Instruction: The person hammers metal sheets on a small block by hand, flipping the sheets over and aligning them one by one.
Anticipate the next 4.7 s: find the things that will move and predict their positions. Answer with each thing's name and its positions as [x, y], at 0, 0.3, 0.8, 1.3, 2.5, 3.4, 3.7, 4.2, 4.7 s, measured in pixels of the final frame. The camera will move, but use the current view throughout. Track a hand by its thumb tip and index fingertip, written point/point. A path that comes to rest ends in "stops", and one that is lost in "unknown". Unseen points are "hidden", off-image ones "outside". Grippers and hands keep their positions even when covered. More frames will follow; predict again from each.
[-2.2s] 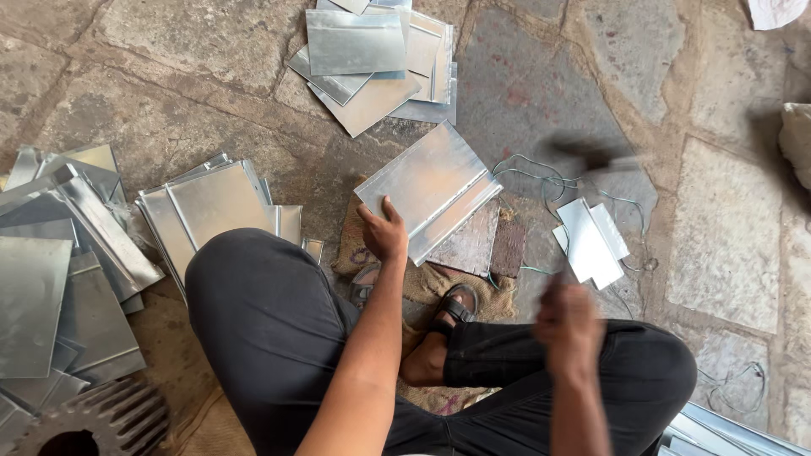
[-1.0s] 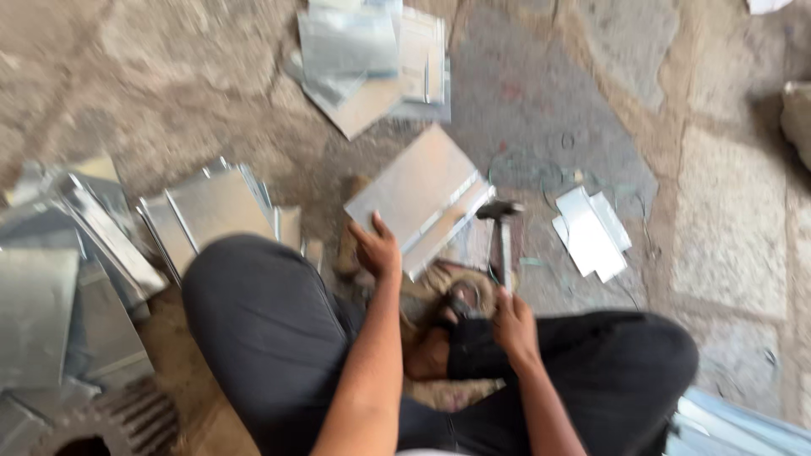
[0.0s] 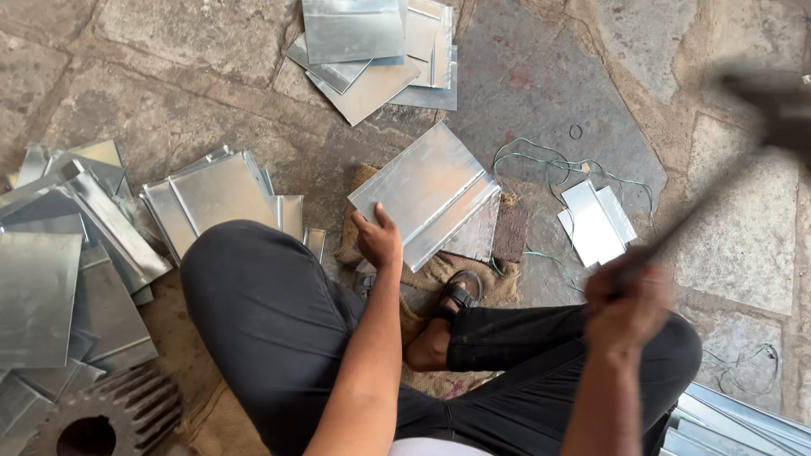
ball-peen hammer: [722, 184] [578, 210] [748, 244] [555, 183] [511, 220] [512, 255] [533, 256] [506, 251] [466, 246]
ridged metal sheet: [424, 194] [422, 194] [417, 197] [413, 192] [410, 189] [430, 196] [441, 202] [440, 205] [419, 203]
left hand: [376, 207]/[366, 214] [374, 209]/[362, 215] [369, 207]/[361, 215] [366, 208]/[354, 217] [369, 200]/[337, 202] [404, 241]/[365, 225] [404, 252]/[385, 246] [397, 248]/[379, 246] [400, 248]/[364, 246]
right hand: [658, 276]/[617, 276] [557, 254]/[547, 258] [701, 271]/[658, 258] [552, 243]/[536, 252] [510, 250]/[500, 253] [497, 271]/[504, 279] [511, 270]/[516, 275] [494, 277]/[495, 279] [452, 279]/[459, 278]

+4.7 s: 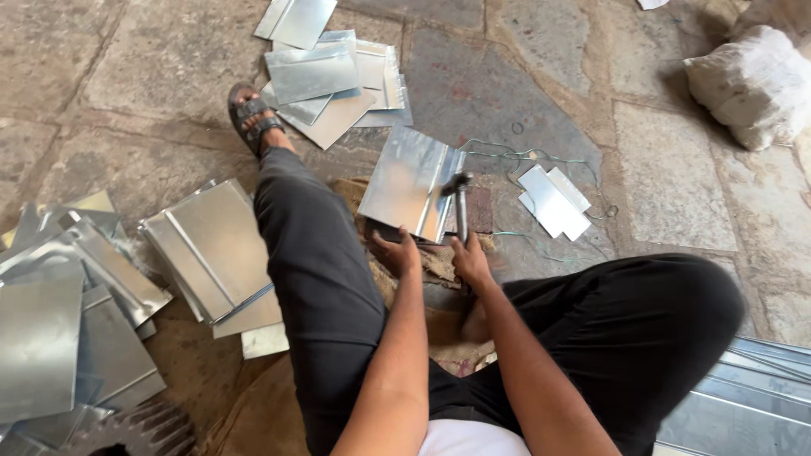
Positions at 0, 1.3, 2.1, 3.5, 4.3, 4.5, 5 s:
ball-peen hammer: [460, 209] [456, 209] [436, 209] [463, 194] [460, 198] [502, 168] [515, 153]
ridged metal sheet: [412, 184] [420, 162] [422, 147] [425, 153] stops
left hand: [403, 226]/[371, 232] [384, 166]/[367, 178] [381, 154]/[368, 156] [392, 158]/[366, 159] stops
right hand: [454, 240]/[460, 240] [459, 223]/[462, 230] [448, 223]/[454, 235] [474, 208]/[478, 224] [466, 202]/[471, 211] [506, 191]/[499, 208] [517, 178]/[510, 195]

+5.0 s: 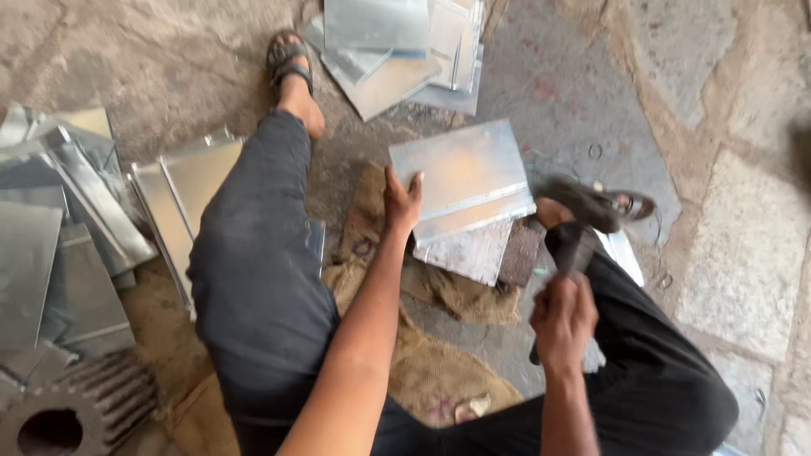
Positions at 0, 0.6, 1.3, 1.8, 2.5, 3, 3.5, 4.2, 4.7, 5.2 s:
ball-peen hammer: [573, 253] [563, 267] [495, 260] [522, 267] [586, 265] [565, 256] [520, 269] [502, 285] [514, 305] [559, 322]
ridged metal sheet: [463, 181] [459, 186] [452, 186] [449, 195] [447, 196] [445, 192] [438, 193] [437, 187] [466, 206] [440, 258]
left hand: [420, 179]/[394, 167] [418, 176]/[397, 167] [412, 176]/[390, 168] [410, 174]/[376, 159] [402, 182]/[377, 166] [402, 186]/[384, 179] [394, 188]/[374, 177] [389, 183]/[373, 176] [472, 247]/[501, 241] [424, 316]/[459, 310]
right hand: [565, 289]/[546, 298] [539, 294]/[522, 298] [501, 280]/[496, 299] [522, 282]/[509, 299] [571, 292]/[548, 295] [563, 300]/[561, 282] [521, 306]/[525, 287] [495, 313]/[502, 302] [520, 312]/[498, 309] [564, 333]/[540, 323]

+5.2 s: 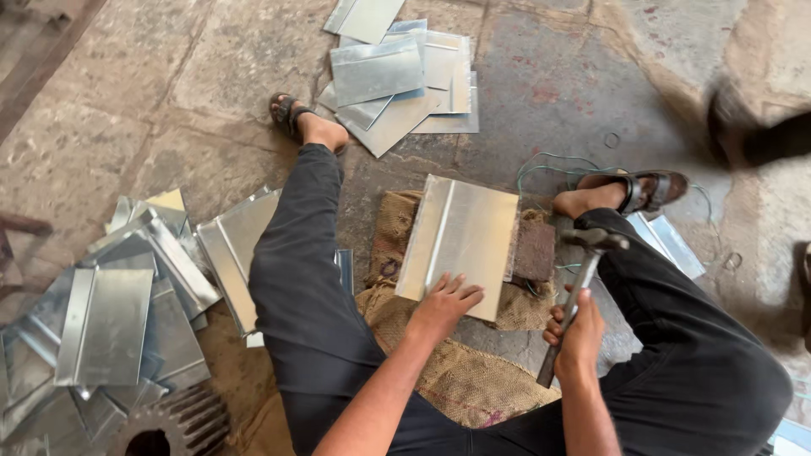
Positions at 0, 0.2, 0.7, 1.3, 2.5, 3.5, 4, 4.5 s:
ball-peen hammer: [579, 285] [566, 295] [567, 294] [553, 282] [515, 277] [487, 263] [490, 254] [521, 243]
ridged metal sheet: [457, 246] [458, 244] [450, 241] [453, 227] [452, 191] [477, 179] stops
left hand: [451, 301]/[483, 292] [449, 297]/[489, 291] [424, 295]/[466, 294] [411, 212]/[398, 219] [418, 192]/[390, 193] [438, 179]/[405, 179] [441, 178]/[408, 176] [444, 182]/[417, 181]
right hand: [583, 294]/[562, 291] [576, 301]/[556, 296] [573, 302]/[554, 294] [558, 294]/[540, 289] [512, 299]/[510, 292] [494, 280]/[495, 280] [501, 269]/[501, 284] [527, 271]/[517, 278]

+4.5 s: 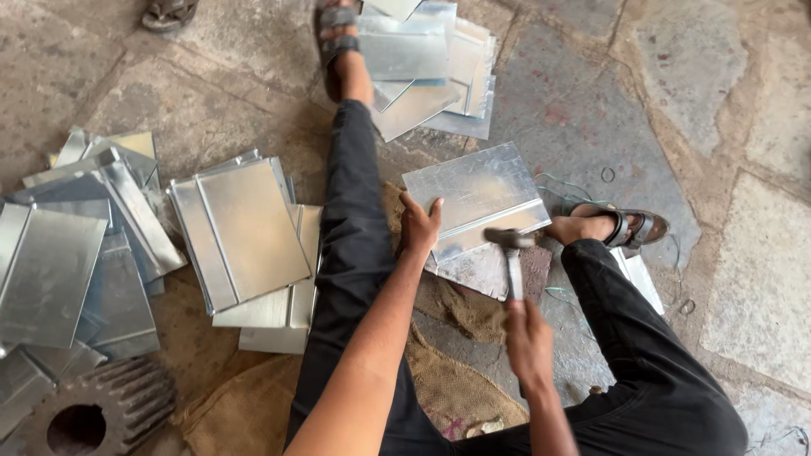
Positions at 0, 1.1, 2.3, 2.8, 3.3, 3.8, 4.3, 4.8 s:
ball-peen hammer: [514, 276] [583, 303] [524, 289] [545, 302] [551, 281] [506, 304] [524, 305] [732, 372]
ridged metal sheet: [475, 201] [465, 225] [434, 235] [430, 247] [433, 235] [435, 242] [447, 224] [454, 232]
left hand: [440, 198]/[411, 190] [428, 221]/[399, 209] [395, 240]/[367, 229] [390, 238]/[363, 227] [388, 236]/[359, 226] [398, 236]/[368, 225] [409, 236]/[388, 227] [432, 235]/[395, 230]
right hand: [518, 305]/[505, 310] [561, 328]/[545, 326] [529, 317]/[530, 320] [543, 319]/[538, 324] [549, 309]/[543, 317] [508, 312]/[515, 311] [522, 334]/[525, 317] [640, 363]/[620, 329]

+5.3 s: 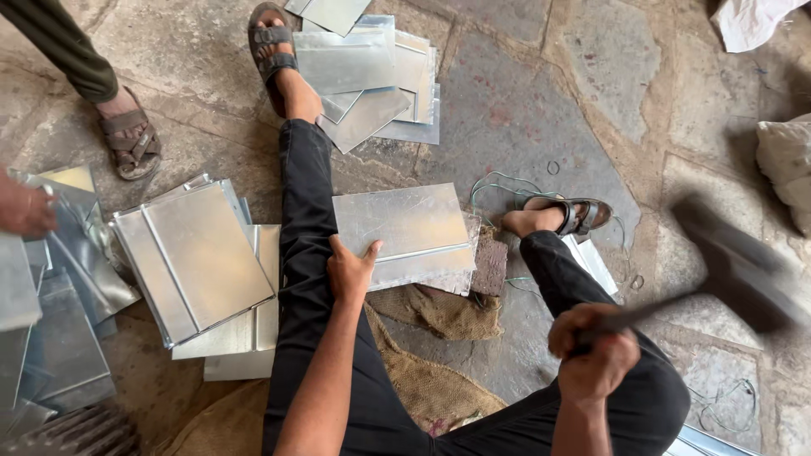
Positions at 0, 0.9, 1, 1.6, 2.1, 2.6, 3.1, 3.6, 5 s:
ball-peen hammer: [672, 300] [521, 298] [485, 281] [492, 283] [594, 302] [662, 302] [642, 259] [534, 259] [582, 263]
right hand: [615, 344]/[577, 329] [517, 315]/[513, 321] [497, 307]/[494, 325] [504, 312]/[500, 306] [551, 319]/[532, 309] [591, 338]/[567, 324] [601, 324]/[568, 319] [531, 307]/[522, 316] [553, 311]/[529, 308]

